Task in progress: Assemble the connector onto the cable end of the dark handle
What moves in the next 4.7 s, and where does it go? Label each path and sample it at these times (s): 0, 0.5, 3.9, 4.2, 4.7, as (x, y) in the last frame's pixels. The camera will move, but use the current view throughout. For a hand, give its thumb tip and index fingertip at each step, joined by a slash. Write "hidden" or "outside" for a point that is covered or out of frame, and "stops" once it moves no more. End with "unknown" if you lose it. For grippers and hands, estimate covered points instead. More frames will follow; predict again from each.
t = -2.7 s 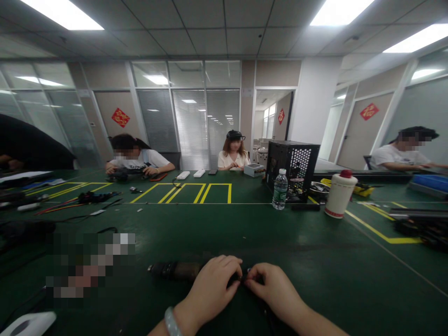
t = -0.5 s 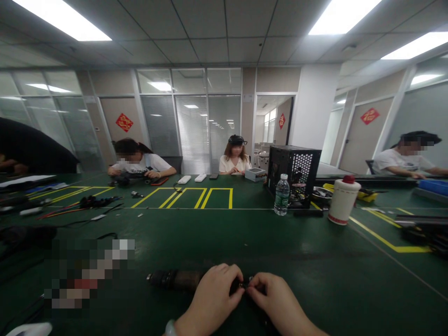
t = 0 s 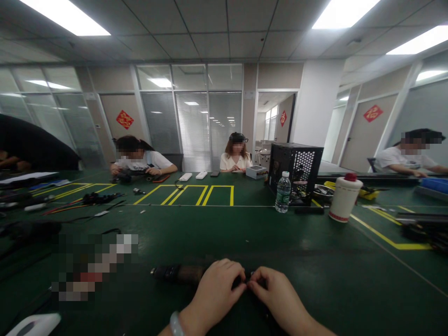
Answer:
dark cylindrical handle with cable end: (188, 274) (188, 275) (399, 271) stops
left hand: (241, 286)/(243, 283) (238, 289)/(243, 285) (248, 310)/(259, 296) stops

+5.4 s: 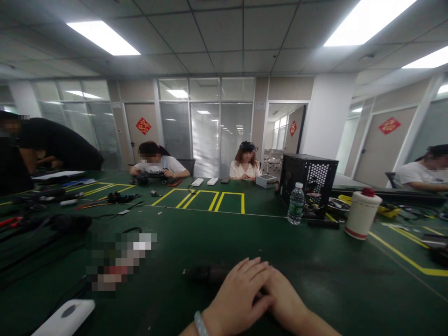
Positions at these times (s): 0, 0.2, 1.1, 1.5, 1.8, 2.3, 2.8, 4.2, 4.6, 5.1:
dark cylindrical handle with cable end: (214, 276) (193, 277) (219, 278) (224, 271) (224, 273) (223, 275) (223, 273) (234, 271) (232, 273) (228, 272)
left hand: (273, 301)/(277, 272) (254, 273)/(257, 255) (261, 301)/(267, 288) (262, 302)/(265, 292) (262, 299)/(266, 293) (264, 298)/(265, 293) (263, 300)/(265, 294) (264, 301)/(267, 296) (265, 300)/(268, 299) (266, 300)/(267, 293)
right hand: (257, 291)/(249, 277) (233, 281)/(221, 271) (285, 320)/(279, 318) (272, 296)/(275, 301) (275, 299)/(274, 300) (274, 296)/(273, 297) (278, 298)/(278, 302) (278, 301)/(275, 302) (277, 304)/(274, 304) (276, 300)/(276, 304)

